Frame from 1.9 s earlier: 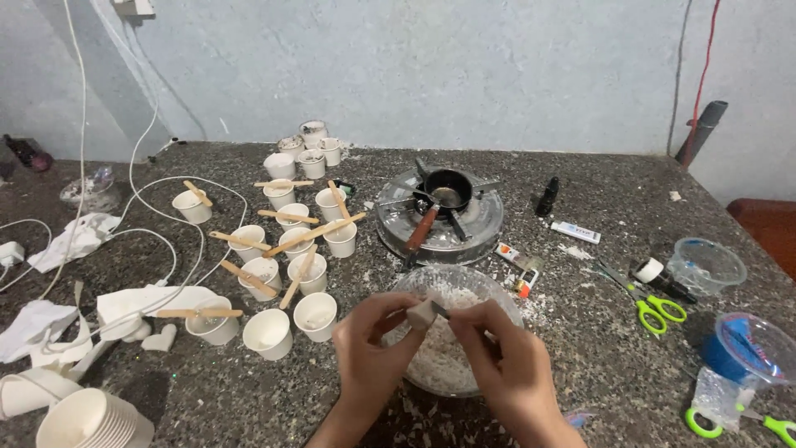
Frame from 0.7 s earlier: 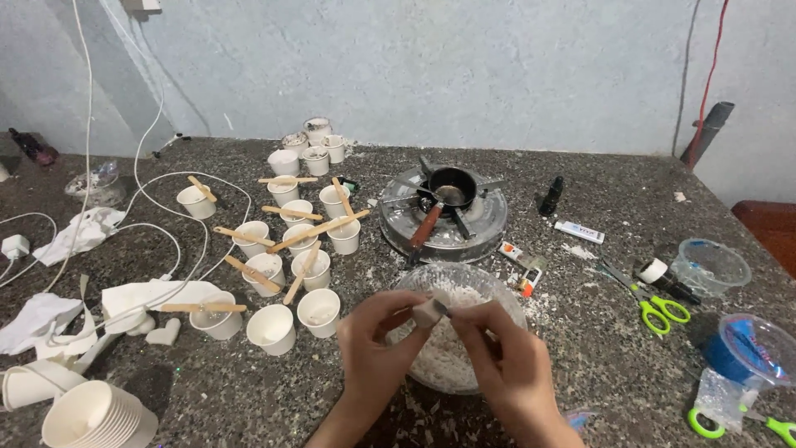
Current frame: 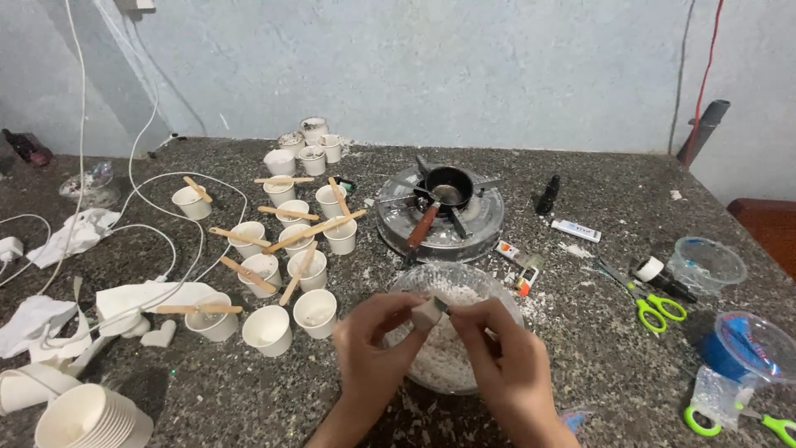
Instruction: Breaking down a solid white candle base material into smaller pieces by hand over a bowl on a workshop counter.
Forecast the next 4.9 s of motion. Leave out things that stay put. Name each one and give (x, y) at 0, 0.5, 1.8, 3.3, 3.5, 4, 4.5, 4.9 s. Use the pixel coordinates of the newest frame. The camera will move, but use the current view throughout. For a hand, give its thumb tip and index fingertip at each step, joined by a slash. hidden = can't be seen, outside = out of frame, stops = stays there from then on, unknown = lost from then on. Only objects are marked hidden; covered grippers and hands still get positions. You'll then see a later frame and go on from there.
white wax piece: (427, 314) (423, 308) (397, 283) (425, 308) stops
small metal blade: (445, 309) (433, 321) (439, 311) (448, 299) (450, 303) (428, 324) (438, 307) (457, 294)
left hand: (433, 318)/(423, 301) (426, 314)/(418, 301) (411, 300)/(409, 286) (438, 325)/(427, 304) stops
right hand: (458, 322)/(450, 322) (446, 333)/(444, 339) (453, 329)/(437, 308) (466, 321)/(456, 314) (461, 325)/(453, 322) (444, 342)/(433, 337) (454, 332)/(445, 320) (474, 318)/(467, 304)

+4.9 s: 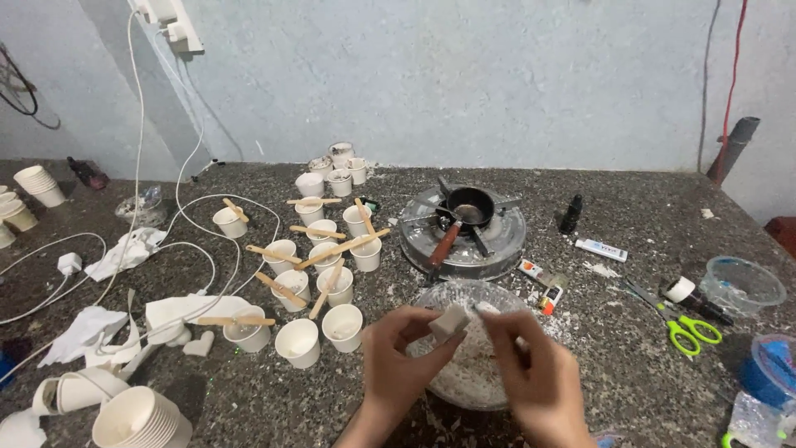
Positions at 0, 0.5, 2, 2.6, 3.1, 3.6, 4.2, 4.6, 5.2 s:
small metal blade: (479, 311) (461, 324) (458, 329) (453, 337) (468, 327) (467, 324) (457, 332) (467, 321) (456, 338)
right hand: (497, 335)/(489, 322) (477, 345)/(468, 342) (476, 348)/(466, 340) (469, 355)/(458, 351) (481, 348)/(475, 346) (483, 343)/(476, 338) (472, 352)/(466, 351) (482, 341)/(476, 339) (466, 353)/(462, 355)

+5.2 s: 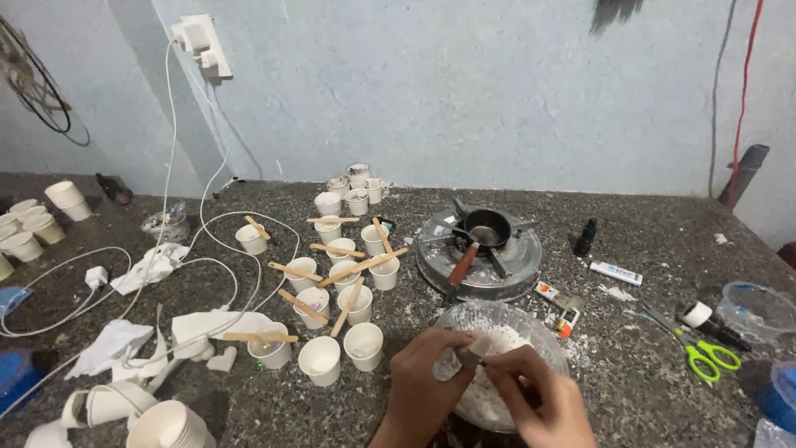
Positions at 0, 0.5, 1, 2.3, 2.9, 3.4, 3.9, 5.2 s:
small metal blade: (479, 361) (496, 338) (494, 336) (493, 346) (482, 361) (507, 338) (487, 355) (478, 365)
right hand: (489, 376)/(485, 379) (511, 350)/(502, 351) (512, 359)/(506, 352) (507, 365)/(502, 362) (495, 378)/(490, 377) (520, 359)/(516, 352) (501, 371)/(497, 370) (492, 381)/(487, 380)

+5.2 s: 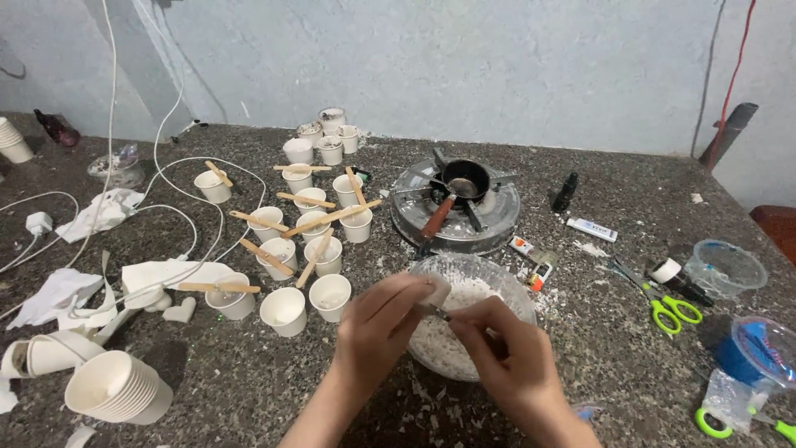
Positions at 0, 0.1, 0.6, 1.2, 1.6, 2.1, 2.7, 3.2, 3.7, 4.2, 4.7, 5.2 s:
small metal blade: (442, 314) (445, 309) (447, 308) (457, 293) (444, 306) (484, 286) (457, 295) (461, 293) stops
left hand: (431, 302)/(427, 290) (434, 303)/(431, 293) (441, 302)/(430, 288) (436, 301)/(431, 287) (441, 303)/(433, 286) (438, 305)/(430, 289) (443, 305)/(435, 288) (442, 303)/(425, 282) (448, 298)/(448, 283) (447, 299)/(446, 286) (448, 299)/(445, 287) (450, 302)/(451, 292)
right hand: (455, 329)/(450, 328) (455, 325)/(453, 325) (460, 324)/(455, 322) (471, 313)/(463, 304) (457, 324)/(454, 324) (488, 302)/(486, 298) (467, 311)/(466, 316) (477, 309)/(476, 311) (477, 313)/(478, 313) (472, 303)/(459, 282) (472, 303)/(459, 279) (478, 308)/(459, 287)

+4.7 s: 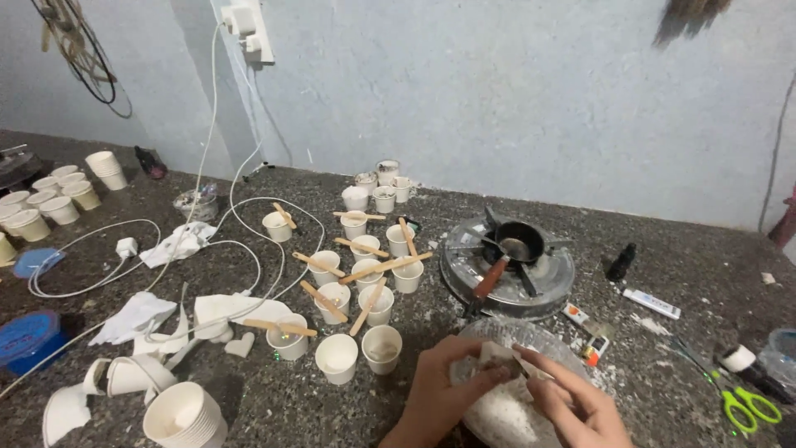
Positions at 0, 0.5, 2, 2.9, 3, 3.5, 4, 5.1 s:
small metal blade: (522, 370) (521, 363) (520, 370) (504, 377) (503, 378) (494, 382) (497, 380) (532, 359)
left hand: (507, 368)/(502, 355) (509, 372)/(510, 361) (504, 373)/(502, 345) (508, 382)/(502, 354) (506, 378)/(498, 350) (498, 376)/(490, 348) (491, 370)/(485, 353) (498, 374)/(491, 360)
right hand: (531, 374)/(515, 346) (536, 380)/(514, 354) (530, 387)/(511, 343) (541, 379)/(515, 355) (541, 383)/(523, 357) (508, 400)/(495, 391) (511, 400)/(497, 391) (546, 381)/(531, 370)

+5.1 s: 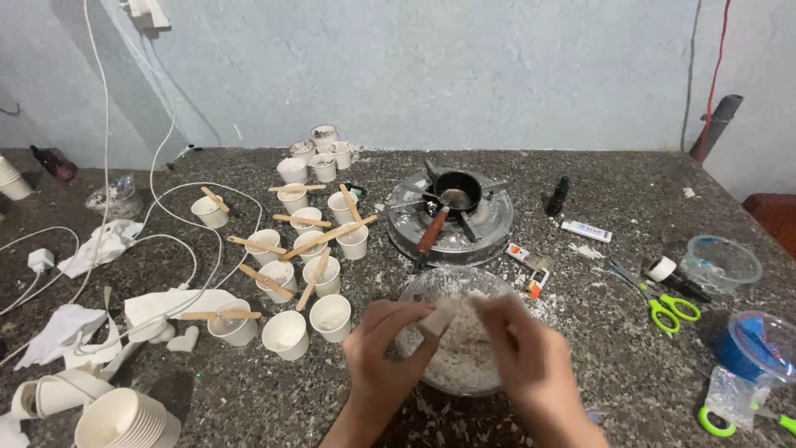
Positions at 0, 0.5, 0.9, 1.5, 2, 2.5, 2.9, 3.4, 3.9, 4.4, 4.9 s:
small metal blade: (475, 302) (448, 310) (452, 313) (451, 321) (488, 297) (451, 319) (493, 291) (441, 334) (450, 331) (464, 300) (442, 329)
right hand: (489, 320)/(476, 313) (469, 331)/(457, 327) (469, 328)/(459, 316) (466, 335)/(457, 327) (495, 317)/(489, 315) (467, 336)/(460, 333) (502, 313)/(496, 313) (456, 350)/(451, 347) (461, 338)/(461, 346) (480, 321)/(474, 320) (453, 345)/(453, 344)

